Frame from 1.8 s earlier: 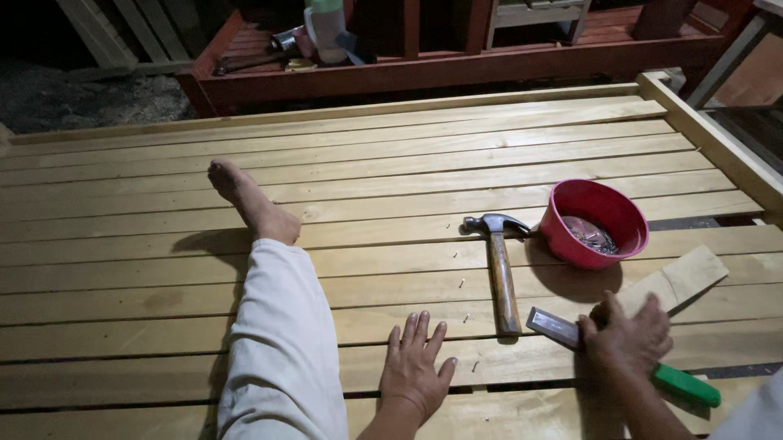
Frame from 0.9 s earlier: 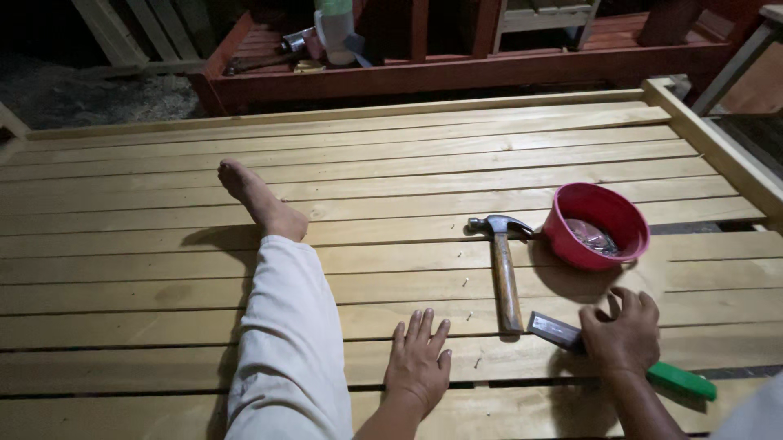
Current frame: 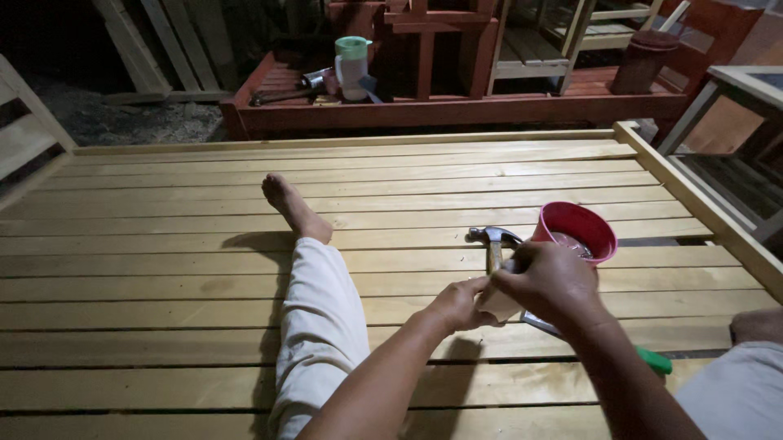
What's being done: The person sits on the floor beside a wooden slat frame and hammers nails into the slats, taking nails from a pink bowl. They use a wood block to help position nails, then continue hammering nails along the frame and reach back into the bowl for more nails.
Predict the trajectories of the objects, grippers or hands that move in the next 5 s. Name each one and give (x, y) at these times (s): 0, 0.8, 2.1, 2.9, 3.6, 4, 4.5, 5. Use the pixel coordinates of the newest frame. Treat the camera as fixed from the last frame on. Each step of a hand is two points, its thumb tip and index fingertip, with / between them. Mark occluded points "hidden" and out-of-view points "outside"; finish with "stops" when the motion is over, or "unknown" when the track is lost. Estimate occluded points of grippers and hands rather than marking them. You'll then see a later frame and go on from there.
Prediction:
wood block: (499, 299) (464, 301) (459, 292) (467, 291) (459, 280) (457, 284) (459, 289) (459, 290)
claw hammer with wooden handle: (494, 253) (494, 253) (494, 253) (504, 255) (558, 254) (540, 269) (507, 246) (516, 227)
green-handled chisel: (644, 357) (644, 357) (611, 320) (597, 304) stops
left hand: (491, 323)/(495, 289) (463, 327)/(463, 306) (473, 303)/(472, 289) (480, 303)/(481, 285) (478, 270)/(472, 255) (472, 278)/(465, 264) (473, 285)/(468, 270) (471, 289)/(467, 274)
right hand: (496, 274)/(514, 270) (462, 284)/(475, 280) (562, 307)/(563, 290) (503, 295)/(503, 299) (545, 290)/(548, 288) (527, 306)/(534, 309) (519, 313)/(527, 321) (527, 322)/(532, 333)

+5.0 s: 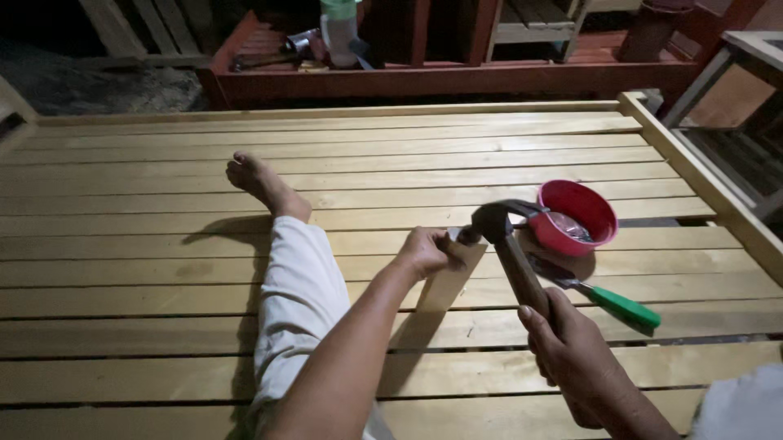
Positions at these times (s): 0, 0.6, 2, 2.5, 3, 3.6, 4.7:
wood block: (450, 271) (451, 272) (450, 275) (448, 276) (470, 279) hidden hidden
claw hammer with wooden handle: (521, 279) (529, 284) (519, 283) (513, 284) (529, 290) (537, 323) (529, 355)
left hand: (463, 270)/(459, 254) (464, 272)/(460, 259) (456, 281)/(452, 265) (456, 284)/(456, 265) (482, 267)/(457, 223) (487, 230)/(479, 241) (484, 231)/(476, 239)
right hand: (520, 309)/(525, 320) (530, 314)/(539, 327) (522, 312)/(528, 328) (521, 311)/(530, 322) (536, 324)/(534, 331) (539, 368)/(544, 374) (527, 392)/(538, 393)

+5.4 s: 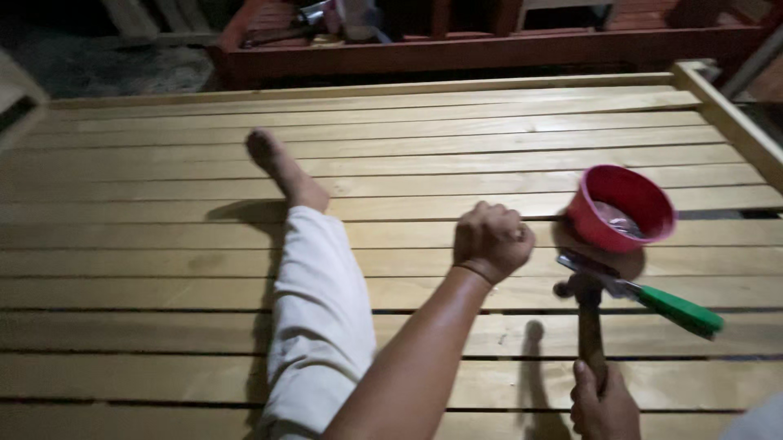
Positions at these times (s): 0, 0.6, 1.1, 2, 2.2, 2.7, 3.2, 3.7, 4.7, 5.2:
wood block: hidden (478, 291) (480, 291) (481, 289) (479, 290) (479, 289) (476, 292) (477, 290) (480, 278) (515, 281)
claw hammer with wooden handle: (591, 337) (568, 337) (566, 349) (537, 371) (559, 354) (572, 350) (540, 363) (527, 362) stops
left hand: (521, 225)/(513, 236) (515, 217)/(505, 226) (509, 214)/(499, 222) (508, 212)/(499, 221) (507, 214)/(499, 223) (506, 215)/(497, 224) (506, 216)/(494, 223) (505, 216)/(496, 224) (510, 243)/(498, 213) (520, 300)/(517, 269)
right hand: (578, 366)/(586, 375) (563, 362)/(573, 371) (563, 384)/(573, 392) (539, 404)/(548, 407) (559, 401)/(567, 395) (569, 390)/(575, 388) (542, 390)/(550, 392) (531, 397)/(544, 398) (534, 394)/(547, 396) (529, 390)/(542, 392)

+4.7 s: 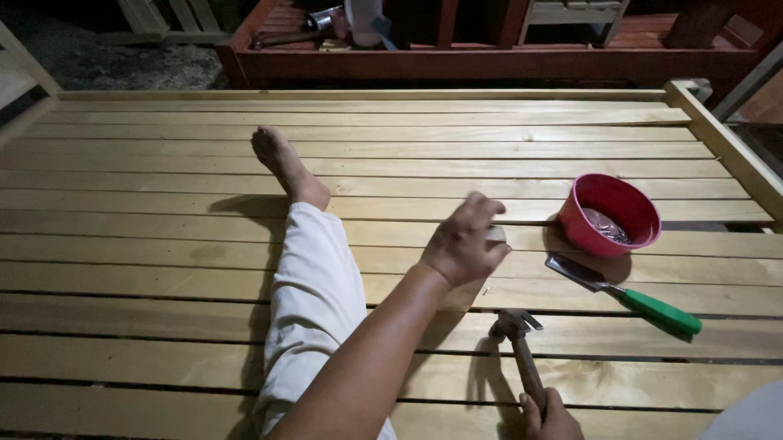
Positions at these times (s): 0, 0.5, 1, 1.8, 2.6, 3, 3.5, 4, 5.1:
wood block: (475, 279) (509, 284) (454, 215) (476, 234) (487, 228) (487, 232) (490, 236) stops
claw hammer with wooden handle: (525, 364) (522, 362) (520, 360) (522, 362) (584, 256) (566, 256) (568, 255) (572, 257) (587, 247)
left hand: (504, 246)/(494, 216) (513, 303)/(511, 273) (470, 214)/(462, 189) (494, 244)/(491, 221) (500, 243)/(499, 219) (500, 246)/(499, 223) (503, 250)/(503, 223) (506, 254)/(505, 228) (502, 254)/(502, 232)
right hand: (524, 397)/(536, 400) (519, 393)/(532, 396) (518, 390)/(531, 393) (520, 393)/(530, 398) (578, 284)/(568, 291) (567, 281)/(561, 295) (561, 278)/(557, 291) (571, 284)/(562, 297) (581, 284)/(568, 293)

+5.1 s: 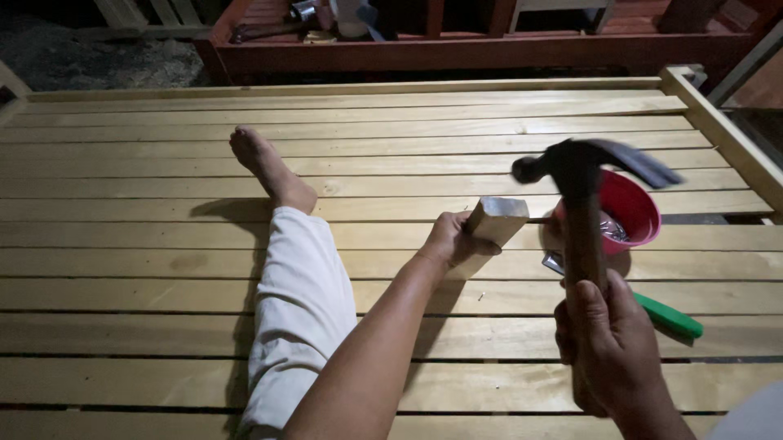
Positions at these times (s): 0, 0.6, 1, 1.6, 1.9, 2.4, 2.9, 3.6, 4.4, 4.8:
claw hammer with wooden handle: (585, 247) (613, 243) (576, 278) (527, 334) (549, 301) (560, 286) (540, 301) (525, 325) (513, 327) (533, 327)
left hand: (497, 252)/(496, 229) (500, 251)/(499, 228) (501, 253)/(499, 228) (495, 260)/(494, 238) (498, 256)/(496, 235) (496, 258)/(495, 236) (490, 252)/(488, 230) (489, 247)/(489, 227) (487, 245)/(487, 222) (498, 233)/(494, 209)
right hand: (580, 286)/(566, 295) (603, 283)/(585, 282) (574, 305)/(556, 312) (528, 359)/(536, 368) (547, 340)/(539, 348) (558, 319)/(549, 332) (546, 326)/(541, 342) (533, 344)/(543, 360) (519, 351)/(526, 359) (538, 352)/(542, 360)

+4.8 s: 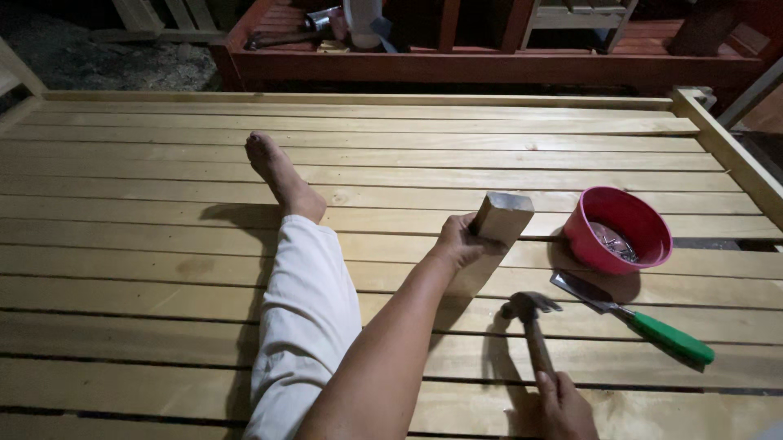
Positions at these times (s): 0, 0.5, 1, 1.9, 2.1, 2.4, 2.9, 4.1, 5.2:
wood block: (492, 238) (490, 237) (490, 242) (492, 249) (492, 250) (491, 250) (492, 246) (486, 253) hidden
claw hammer with wooden handle: (537, 345) (533, 317) (533, 328) (566, 276) (578, 269) (574, 281) (524, 326) (558, 274) (533, 317)
left hand: (505, 248)/(501, 224) (505, 245)/(500, 223) (505, 253)/(501, 229) (510, 257)/(508, 233) (509, 259)/(507, 235) (509, 257)/(505, 234) (509, 257)/(507, 232) (506, 251)/(492, 220) (510, 221)/(501, 227)
right hand: (542, 371)/(546, 379) (534, 337)/(538, 352) (538, 364)/(539, 375) (559, 318)/(555, 324) (576, 318)/(566, 328) (566, 325)/(557, 338) (523, 357)/(532, 371) (564, 315)/(555, 335) (536, 351)/(526, 369)

